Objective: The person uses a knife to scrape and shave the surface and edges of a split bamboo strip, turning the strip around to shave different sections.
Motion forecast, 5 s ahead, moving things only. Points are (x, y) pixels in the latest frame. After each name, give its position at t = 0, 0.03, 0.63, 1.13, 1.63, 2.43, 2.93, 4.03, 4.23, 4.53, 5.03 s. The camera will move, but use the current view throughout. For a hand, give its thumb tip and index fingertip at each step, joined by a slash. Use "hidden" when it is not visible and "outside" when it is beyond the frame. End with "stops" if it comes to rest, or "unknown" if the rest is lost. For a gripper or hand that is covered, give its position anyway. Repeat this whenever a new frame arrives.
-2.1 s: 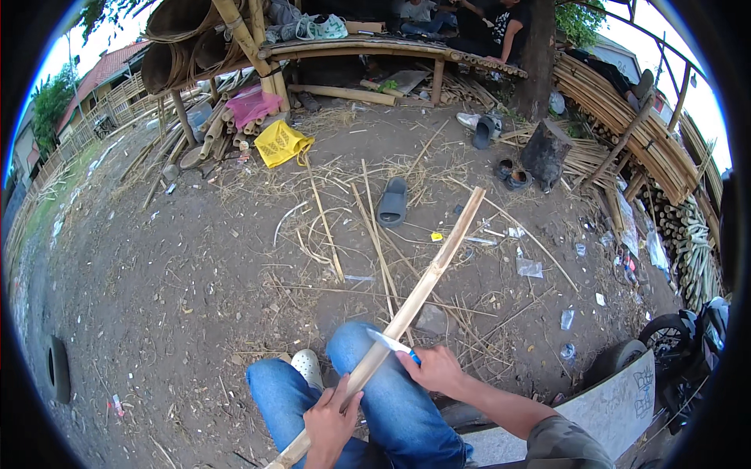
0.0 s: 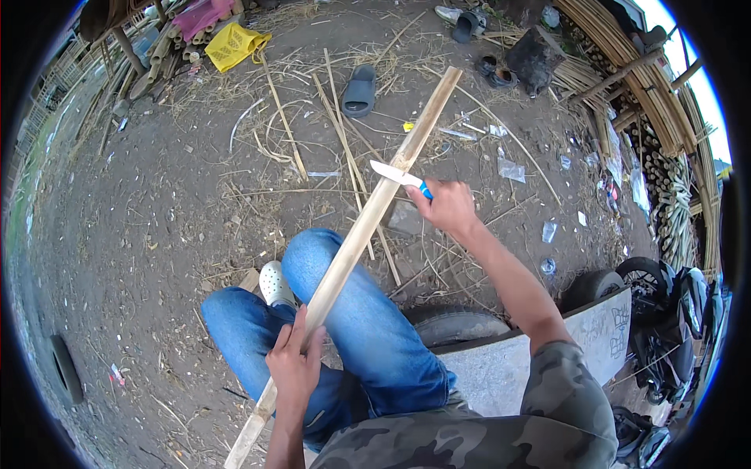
split bamboo strip: (343, 264) (340, 264) (350, 266) (347, 250) (364, 258) (366, 226) (341, 272) (288, 341) stops
knife with blue handle: (405, 179) (400, 181) (425, 214) (399, 203) (375, 213) (364, 231) (365, 269) (420, 195) (384, 230) (394, 215) (431, 181)
left hand: (318, 333)/(301, 309) (318, 333)/(300, 310) (310, 349)/(293, 327) (283, 380)/(271, 354) (372, 431)/(379, 412) (329, 278)/(319, 256) (337, 293)/(325, 272) (349, 292)/(336, 272) stops
right hand: (382, 241)/(406, 244) (381, 235)/(405, 239) (430, 216)/(436, 241) (378, 196)/(372, 204) (361, 216)/(353, 226) (361, 244)/(370, 237) (371, 267)/(386, 269) (419, 214)/(427, 226) (409, 224)/(418, 237) (419, 211)/(424, 224) (428, 194)/(432, 210)

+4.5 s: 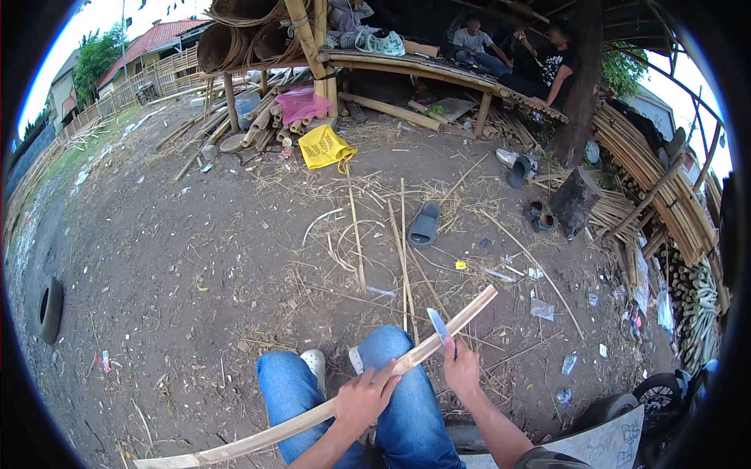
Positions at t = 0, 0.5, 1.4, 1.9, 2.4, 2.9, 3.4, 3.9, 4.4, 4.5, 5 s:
split bamboo strip: (332, 407) (333, 409) (382, 371) (390, 367) (388, 370) (381, 374) (389, 369) (391, 367) (384, 373) (384, 376) (365, 382)
knife with blue handle: (441, 329) (476, 306) (431, 337) (474, 304) (443, 329) (448, 320) (472, 300) (427, 337) (462, 308) (426, 344) (470, 303)
right hand: (462, 329)/(463, 341) (472, 316)/(473, 330) (443, 339)/(449, 349) (466, 319)/(464, 330) (454, 335)/(455, 347) (456, 328)/(456, 337) (467, 315)/(466, 330) (442, 335)/(447, 345) (458, 324)/(461, 330) (443, 341)/(446, 352) (465, 320)/(467, 336)

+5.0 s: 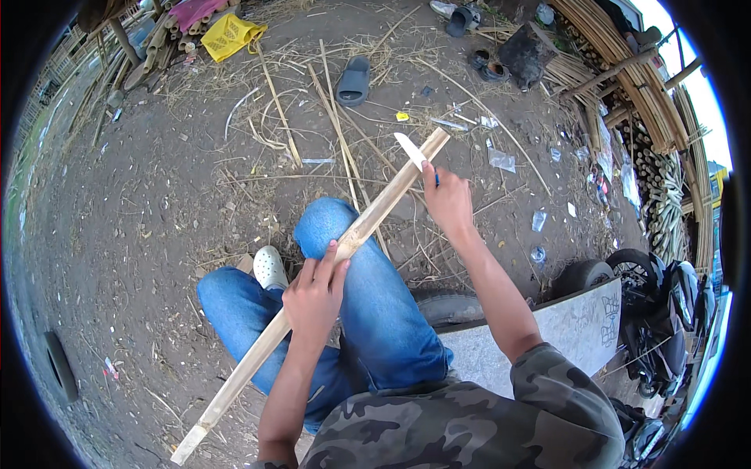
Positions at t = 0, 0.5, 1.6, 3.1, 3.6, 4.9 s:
split bamboo strip: (315, 279) (312, 298) (315, 285) (328, 273) (336, 266) (323, 266)
knife with blue handle: (419, 158) (398, 191) (417, 168) (380, 212) (433, 133) (427, 155)
right hand: (417, 179)/(423, 198) (410, 190)/(418, 207) (426, 179)/(433, 198) (398, 202)/(402, 222) (445, 135)/(447, 158) (438, 159)/(437, 184)

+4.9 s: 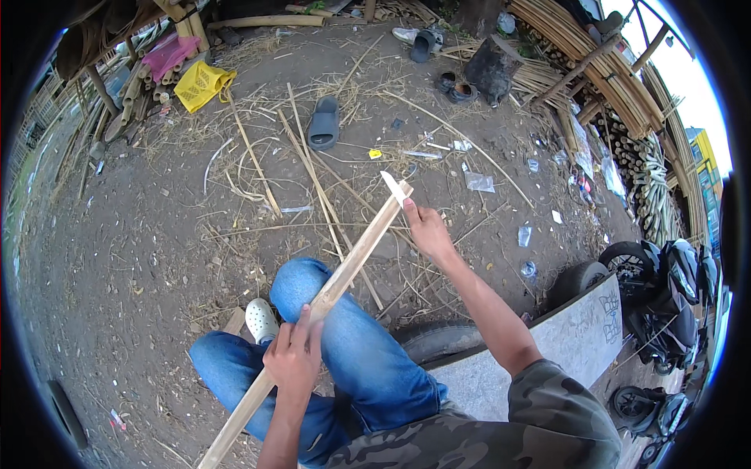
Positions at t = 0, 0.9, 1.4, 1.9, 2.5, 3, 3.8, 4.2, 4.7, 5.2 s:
split bamboo strip: (307, 319) (316, 317) (320, 316) (311, 322) (315, 320) (311, 323) (304, 328) (311, 318) (204, 293) (213, 278)
knife with blue handle: (399, 195) (407, 170) (405, 196) (397, 177) (452, 148) (390, 224) (398, 204) (402, 200) (244, 176) (246, 249)
left hand: (318, 325)/(306, 308) (321, 328)/(307, 311) (324, 328)/(311, 310) (320, 330)/(306, 313) (318, 333)/(305, 315) (318, 328)/(305, 309) (328, 322)/(312, 308) (325, 318)/(312, 304) (234, 274)/(222, 258) (212, 261)/(208, 270)
right hand: (409, 197)/(413, 221) (413, 178)/(418, 204) (413, 198)/(421, 220) (406, 191)/(418, 218) (425, 194)/(437, 221) (409, 213)/(419, 238) (401, 218)/(412, 235) (406, 205)/(415, 224) (255, 188)/(281, 190) (246, 259)/(274, 256)

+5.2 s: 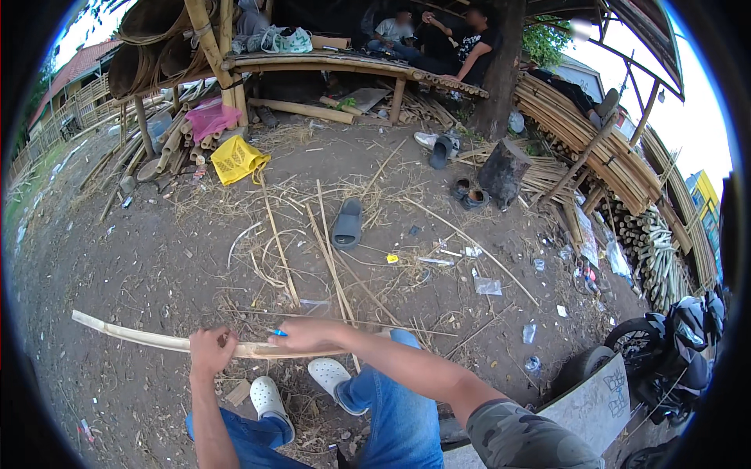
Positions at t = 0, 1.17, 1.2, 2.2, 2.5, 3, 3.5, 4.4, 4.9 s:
split bamboo strip: (235, 349) (273, 363) (274, 364) (260, 388) (261, 390) (262, 384) (266, 367) (284, 345) (385, 311)
knife with blue handle: (270, 332) (293, 357) (292, 356) (271, 404) (273, 437) (271, 411) (275, 398) (290, 353) (394, 307)
left hand: (235, 335)/(229, 342) (317, 439)/(311, 423) (316, 440)/(310, 422) (255, 462)/(251, 454) (253, 455)/(249, 458) (249, 456)/(246, 460) (251, 453)/(247, 457) outside (337, 411)/(314, 398)
right hand: (270, 340)/(294, 342) (282, 369)/(296, 376) (282, 369)/(296, 376) (278, 413)/(295, 420) (285, 445)/(296, 443) (277, 415)/(290, 420) (279, 404)/(292, 410) (269, 359)/(270, 368) (370, 317)/(371, 328)

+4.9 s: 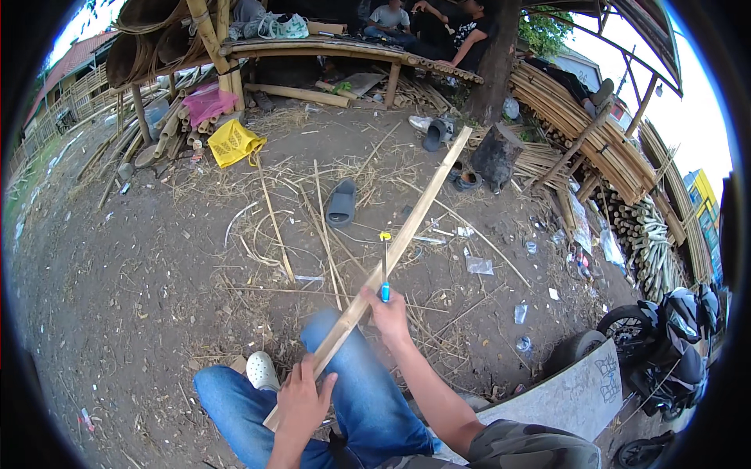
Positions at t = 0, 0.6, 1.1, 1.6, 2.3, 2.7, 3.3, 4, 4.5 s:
split bamboo strip: (375, 279) (353, 296) (354, 293) (355, 278) stops
knife with blue handle: (385, 276) (374, 276) (352, 325) (349, 319) (336, 348) (340, 333) (340, 329) (347, 303) (331, 339)
left hand: (329, 378)/(306, 365) (307, 374)/(292, 379) (322, 377)/(300, 381) (317, 375)/(296, 380) stops
right hand: (361, 286)/(363, 297) (362, 285)/(361, 301) (360, 329)/(370, 335) (357, 324)/(369, 326) (346, 344)/(360, 341) (342, 344)/(359, 342) (344, 328)/(361, 333) (346, 317)/(362, 326) (343, 334)/(356, 341)

